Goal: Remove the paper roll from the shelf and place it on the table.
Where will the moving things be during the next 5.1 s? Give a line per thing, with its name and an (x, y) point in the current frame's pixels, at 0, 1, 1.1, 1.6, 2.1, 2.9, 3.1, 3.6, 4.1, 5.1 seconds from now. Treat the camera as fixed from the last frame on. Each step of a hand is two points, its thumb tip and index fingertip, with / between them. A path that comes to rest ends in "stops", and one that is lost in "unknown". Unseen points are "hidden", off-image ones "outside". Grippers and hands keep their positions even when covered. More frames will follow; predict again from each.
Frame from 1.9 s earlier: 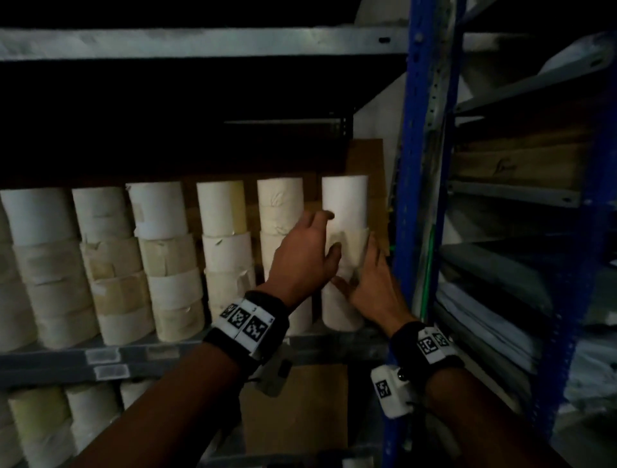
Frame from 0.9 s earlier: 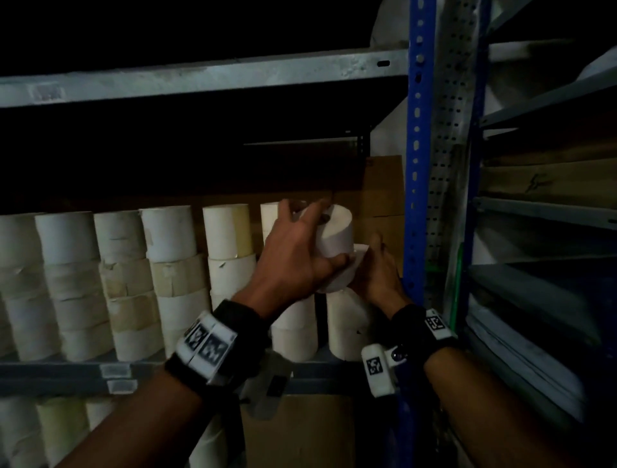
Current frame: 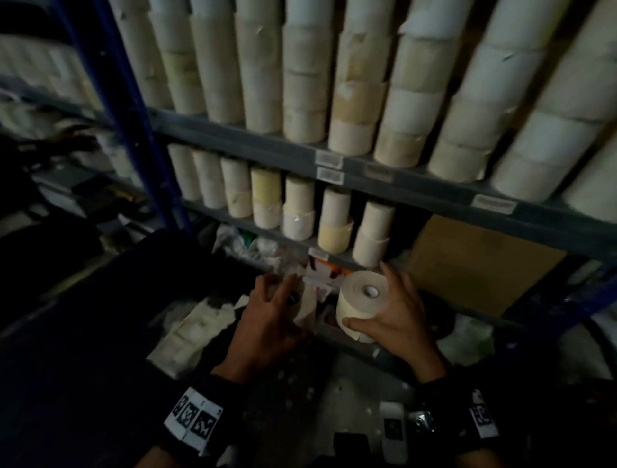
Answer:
white paper roll: (297, 301) (159, 276) (157, 273) (158, 240) (156, 251) stops
cream paper roll: (363, 303) (192, 250) (185, 247) (191, 247) (152, 221) (146, 231) stops
left hand: (313, 335)/(299, 276) (181, 274)/(149, 265) (175, 273)/(145, 262) (171, 243)/(148, 230) (157, 285)/(128, 278) (179, 331)/(173, 331) (192, 353)/(188, 352) (312, 282)/(305, 275) (572, 195)/(570, 174) outside
right hand: (346, 325)/(377, 264) (187, 260)/(192, 229) (181, 257)/(185, 228) (186, 258)/(193, 231) (149, 234)/(156, 205) (208, 323)/(207, 311) (223, 344)/(226, 328) (348, 290)/(356, 269) outside (586, 205)/outside

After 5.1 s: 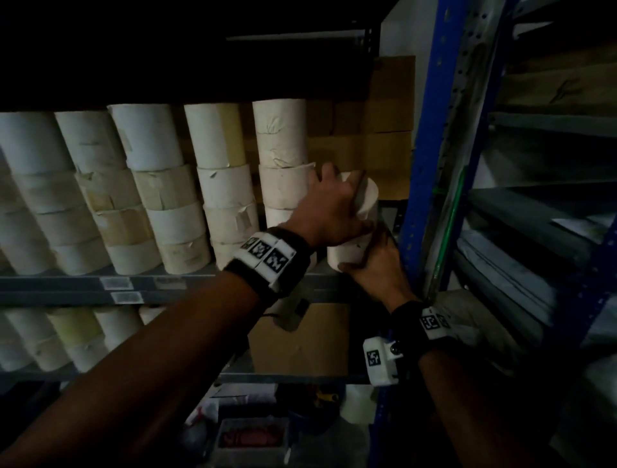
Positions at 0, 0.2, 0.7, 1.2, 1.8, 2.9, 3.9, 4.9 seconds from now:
off-white paper roll: (357, 200) (326, 238) (177, 364) outside outside outside stops
off-white paper roll: (347, 253) (354, 241) (268, 336) outside outside outside outside outside
left hand: (374, 228)/(355, 176) (342, 271)/(321, 206) (183, 415)/(175, 340) outside outside outside outside (181, 445)/(187, 416)
right hand: (336, 264)/(374, 225) (327, 244)/(371, 208) (245, 350)/(295, 286) outside/(54, 445) outside outside outside (249, 389)/(259, 369)

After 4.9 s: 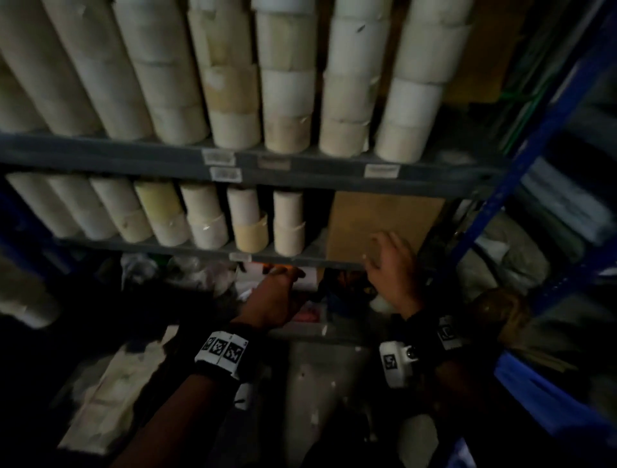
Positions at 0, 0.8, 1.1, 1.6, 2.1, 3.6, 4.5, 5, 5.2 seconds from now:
narrow off-white paper roll: (442, 12) (442, 12) (442, 12) outside (405, 108) (84, 386) outside outside outside
wide off-white paper roll: (430, 53) (430, 53) (430, 53) (430, 53) (430, 53) (149, 336) (26, 342) (19, 340) outside
left hand: (309, 293)/(302, 275) (457, 88)/(443, 21) (490, 19)/outside outside (447, 136)/(424, 66) (103, 400)/(48, 372) outside outside (8, 411)/outside
right hand: (365, 257)/(372, 243) (446, 172)/(442, 155) (444, 177)/(441, 157) (450, 166)/(443, 145) (448, 95)/(483, 65) (130, 371)/(144, 300) (12, 361)/(8, 316) (4, 360)/(3, 316) outside

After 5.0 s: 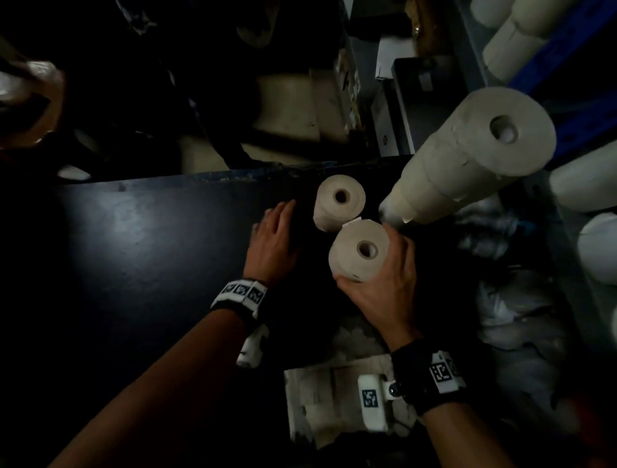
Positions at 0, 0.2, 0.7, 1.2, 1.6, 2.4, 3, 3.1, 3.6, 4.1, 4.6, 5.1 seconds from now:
wide off-white paper roll: (361, 252) (352, 211) (348, 183) (350, 200) stops
left hand: (304, 248)/(289, 203) (290, 278)/(268, 229) (279, 272)/(269, 228) outside/(287, 432) outside unknown
right hand: (337, 277)/(386, 227) (329, 242)/(381, 189) (335, 224)/(378, 177) (335, 467)/(344, 442) outside unknown

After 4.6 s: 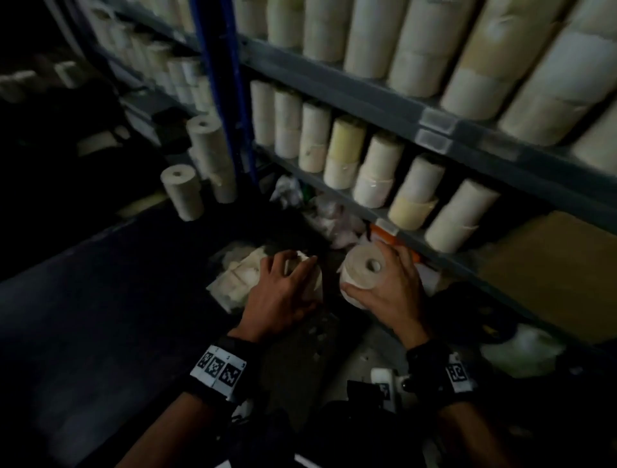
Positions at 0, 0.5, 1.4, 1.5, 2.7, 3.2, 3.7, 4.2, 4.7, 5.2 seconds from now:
white paper roll: (304, 277) (196, 239) (176, 164) (174, 163) (171, 170) stops
off-white paper roll: (364, 273) (250, 225) (212, 192) (209, 188) (162, 146) stops
left hand: (318, 309)/(314, 259) (218, 253)/(201, 220) (186, 175)/(167, 152) (178, 178)/(160, 153) (172, 256)/(165, 249) (225, 291)/(224, 281) (357, 255)/(358, 241) outside outside outside
right hand: (345, 284)/(371, 239) (233, 236)/(245, 198) (200, 199)/(206, 170) (196, 197)/(202, 167) (187, 193)/(186, 182) (266, 283)/(268, 273) (411, 252)/(418, 236) outside outside outside

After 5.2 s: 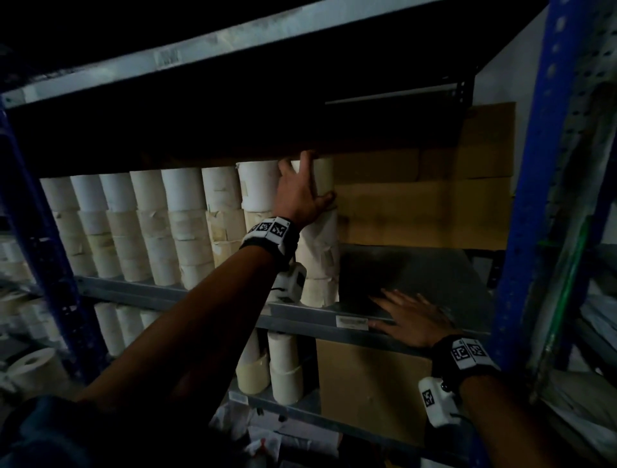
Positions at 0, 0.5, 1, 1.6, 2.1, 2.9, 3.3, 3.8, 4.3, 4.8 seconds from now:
yellowish paper roll: (314, 179) (331, 207) (278, 261) (201, 308) outside outside outside outside stops
white paper roll: (322, 224) (316, 222) (311, 220) (273, 274) (116, 460) outside outside outside stops
left hand: (335, 197)/(314, 160) (346, 237)/(328, 194) (289, 294)/(275, 250) (206, 342)/(196, 299) outside outside outside outside outside outside
right hand: (370, 321)/(371, 294) (366, 318)/(367, 291) (292, 224)/(325, 191) (245, 287)/(273, 241) outside/(109, 423) outside outside outside outside outside

